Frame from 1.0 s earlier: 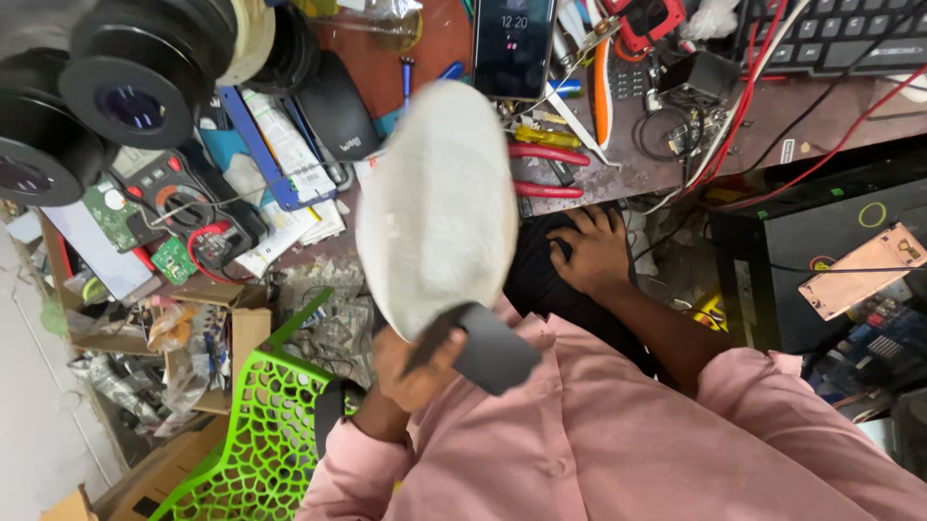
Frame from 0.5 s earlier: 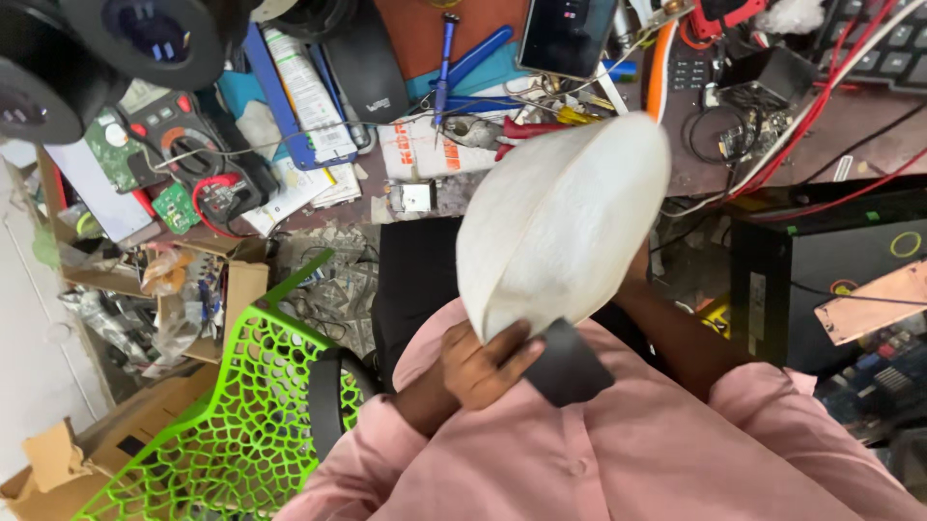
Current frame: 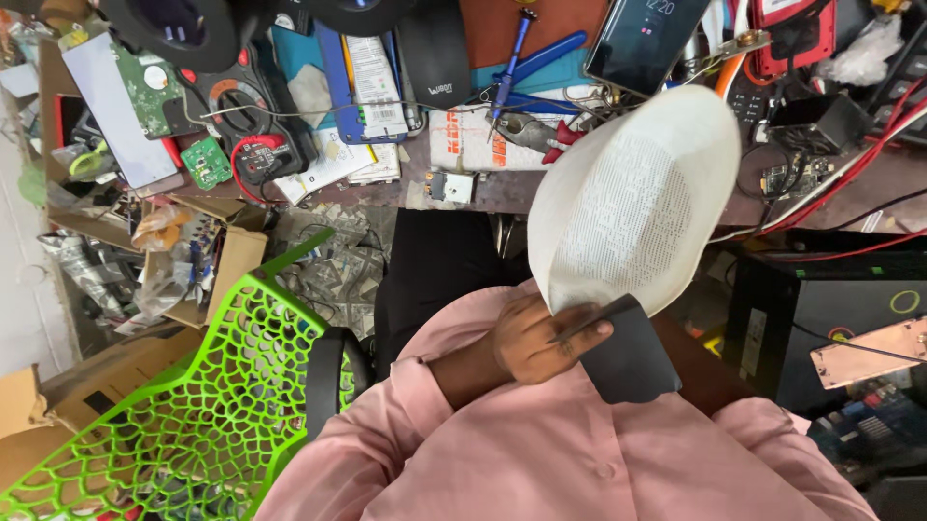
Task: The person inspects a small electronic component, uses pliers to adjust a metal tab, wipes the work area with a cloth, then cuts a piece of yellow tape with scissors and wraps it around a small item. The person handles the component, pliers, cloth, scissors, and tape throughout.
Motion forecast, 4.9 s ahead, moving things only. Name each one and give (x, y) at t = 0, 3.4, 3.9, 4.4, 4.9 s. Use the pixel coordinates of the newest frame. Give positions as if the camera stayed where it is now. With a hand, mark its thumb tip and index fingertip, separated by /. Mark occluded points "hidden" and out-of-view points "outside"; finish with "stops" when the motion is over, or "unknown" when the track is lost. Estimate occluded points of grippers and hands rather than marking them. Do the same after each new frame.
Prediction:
yellow patterned sheet: hidden (604, 337) (586, 324) (535, 306) (570, 335)
right hand: (575, 248)/(582, 224) (621, 346)/(615, 340) (612, 333)/(609, 331) (564, 326)/(575, 305) (604, 362)/(615, 349)

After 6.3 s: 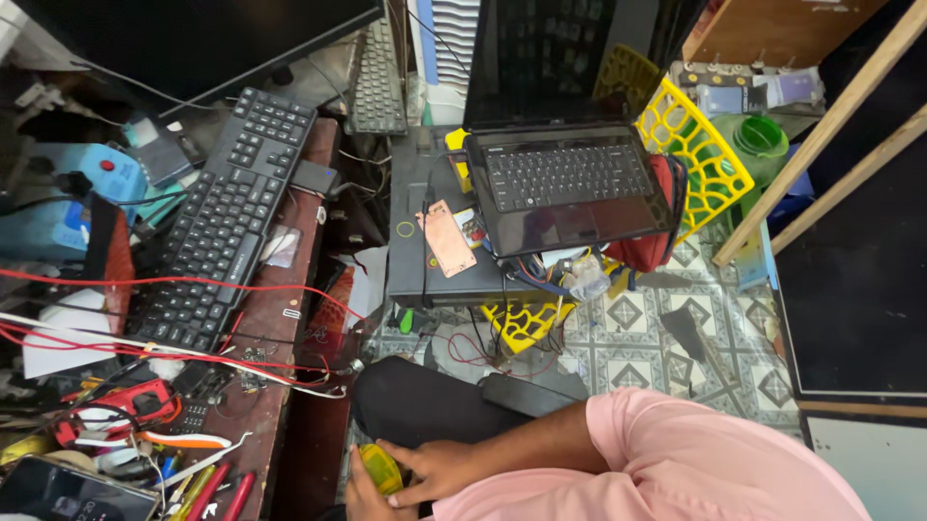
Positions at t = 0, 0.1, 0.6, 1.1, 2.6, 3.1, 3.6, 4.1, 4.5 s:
yellow patterned sheet: (380, 469) (380, 466) (387, 472) (400, 472) outside outside outside outside outside
left hand: (422, 462)/(348, 440) (419, 457)/(348, 438) (410, 456)/(353, 434) (426, 482)/(359, 447) outside outside outside/(355, 507) (380, 510)/(365, 501) outside
right hand: (398, 508)/(383, 437) (398, 504)/(382, 436) (405, 505)/(383, 441) (404, 501)/(361, 446) outside outside outside outside outside

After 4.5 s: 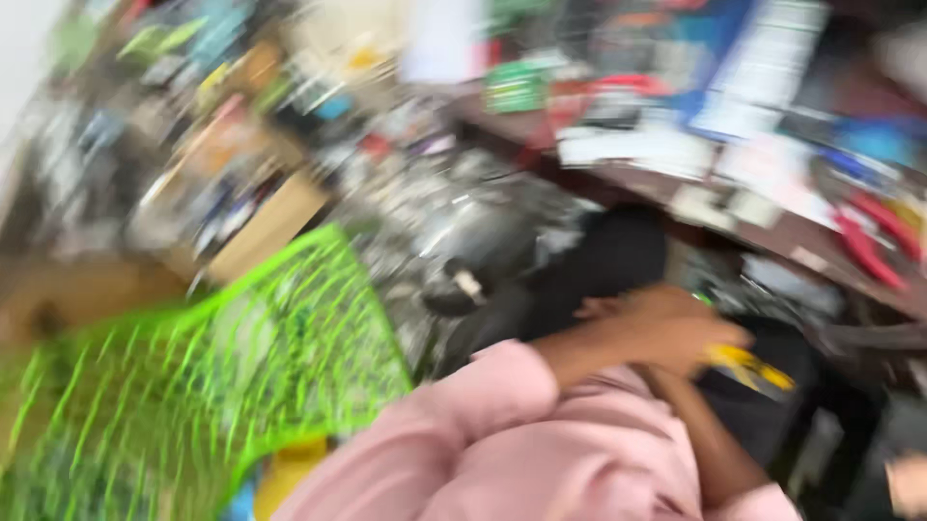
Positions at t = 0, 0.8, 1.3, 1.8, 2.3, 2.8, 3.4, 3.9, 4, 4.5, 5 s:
yellow patterned sheet: (750, 369) (807, 373) (890, 379) (926, 355) outside (862, 380) (825, 376) (872, 317) (856, 325) (909, 368) outside
left hand: (688, 365)/(727, 351) (853, 353)/(849, 330) outside (857, 429)/(863, 428) (887, 178)/outside outside outside unknown
right hand: (595, 295)/(597, 292) (770, 360)/(773, 346) (887, 385)/(902, 380) (908, 361)/(897, 346) (919, 355)/(906, 346) (861, 381)/(847, 372) (820, 384)/(815, 368) (866, 327)/(864, 325) (853, 332)/(849, 327) (903, 368)/(889, 353) outside

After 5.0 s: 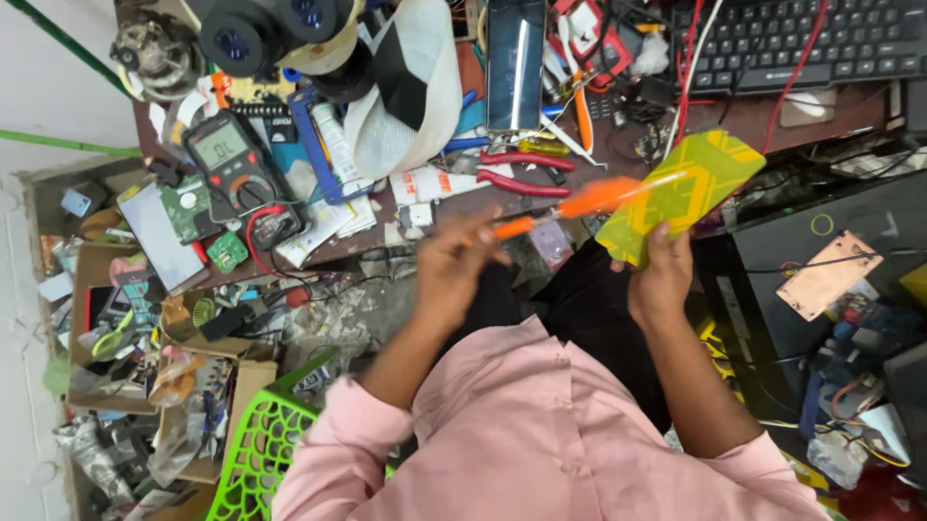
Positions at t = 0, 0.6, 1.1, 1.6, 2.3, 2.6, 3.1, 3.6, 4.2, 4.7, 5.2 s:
yellow patterned sheet: (678, 197) (607, 286) (601, 384) (597, 396) (496, 231) (466, 196) (564, 212) (487, 229) (513, 274) (515, 281) (501, 308)
orange-handled scissors: (558, 211) (559, 189) (633, 285) (612, 307) (553, 321) (549, 288) (549, 309) (609, 291) (594, 321) (592, 329) (587, 337)
left hand: (492, 234)/(498, 226) (539, 303)/(556, 269) (559, 369)/(563, 359) (563, 373)/(565, 368) (481, 238)/(500, 223) (453, 213)/(473, 198) (536, 223)/(548, 214) (482, 223)/(462, 222) (521, 269)/(498, 249) (515, 279)/(496, 258) (526, 283)/(521, 243)
right hand: (664, 223)/(661, 199) (608, 309)/(617, 284) (705, 268)/(602, 250) (614, 290)/(591, 261) (577, 300)/(549, 307) (590, 289)/(578, 273) (551, 307)/(565, 290) (625, 345)/(598, 314) (607, 373)/(588, 343) (598, 378)/(590, 351) (598, 390)/(589, 353)

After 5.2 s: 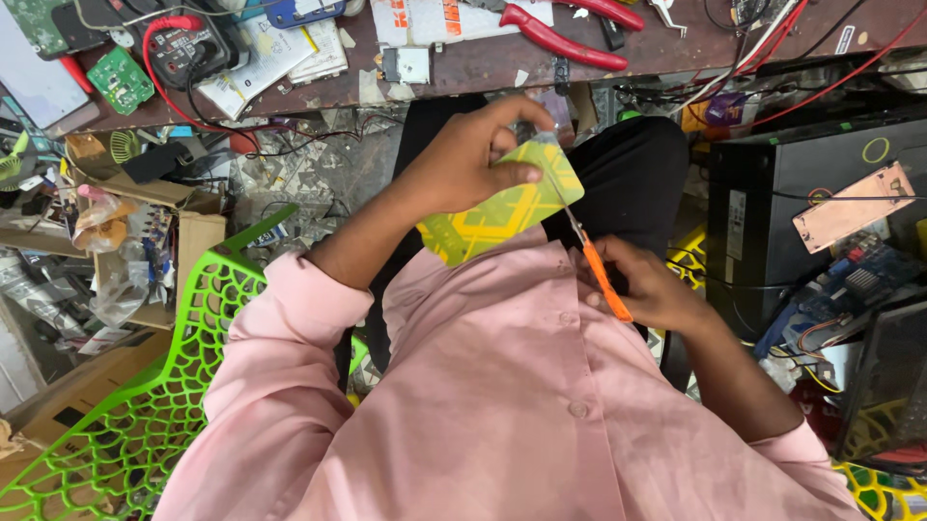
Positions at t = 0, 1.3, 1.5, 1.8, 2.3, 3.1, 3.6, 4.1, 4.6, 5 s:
yellow patterned sheet: (500, 205) (487, 260) (486, 262) (492, 270) (495, 262) (489, 260) (221, 79) outside hidden hidden
orange-handled scissors: (585, 243) (580, 266) (578, 263) (581, 265) (584, 258) (584, 247) (588, 228) (598, 209) (510, 222) (507, 235)
small yellow strip: hidden hidden hidden hidden hidden (536, 199) (511, 184) (484, 167) (454, 149) (468, 188)
left hand: (536, 177)/(540, 123) (525, 234)/(546, 201) (525, 231)/(545, 200) (532, 240)/(555, 205) (545, 223)/(545, 189) (538, 200)/(530, 187) outside unknown
right hand: (586, 303)/(583, 260) (593, 323)/(586, 289) (592, 320)/(586, 288) (591, 318)/(586, 289) (591, 303)/(584, 274) (593, 292)/(594, 263) (595, 273)/(598, 246) (582, 262)/(582, 228) (514, 292)/(501, 244) (510, 303)/(501, 257)

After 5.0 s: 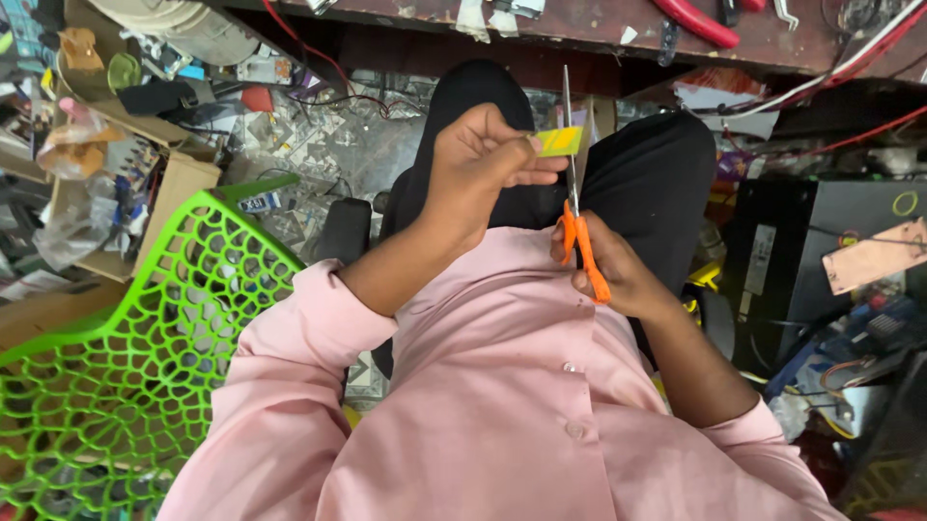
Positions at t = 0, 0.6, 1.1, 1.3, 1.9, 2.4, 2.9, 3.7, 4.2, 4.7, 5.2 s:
orange-handled scissors: (575, 210) (566, 184) (580, 145) (582, 114) (581, 78) (584, 81) (584, 78) (596, 87) (582, 82) stops
small yellow strip: (558, 142) (534, 126) (549, 82) (555, 46) (549, 13) (550, 9) (549, 5) (549, 24) (541, 21) (543, 12) (541, 6)
left hand: (528, 141)/(515, 147) (545, 133)/(535, 108) (564, 85)/(556, 68) (569, 51)/(562, 33) (565, 10)/outside (564, 7)/outside (565, 7)/outside (579, 6)/outside (572, 5)/outside (572, 1)/outside outside
right hand: (571, 282)/(557, 238) (560, 240)/(557, 214) (571, 195)/(563, 181) (572, 164)/(563, 155) (582, 113)/(563, 123) (580, 117)/(571, 128) (576, 114)/(568, 125) (595, 131)/(564, 120) (578, 113)/(559, 120) stops

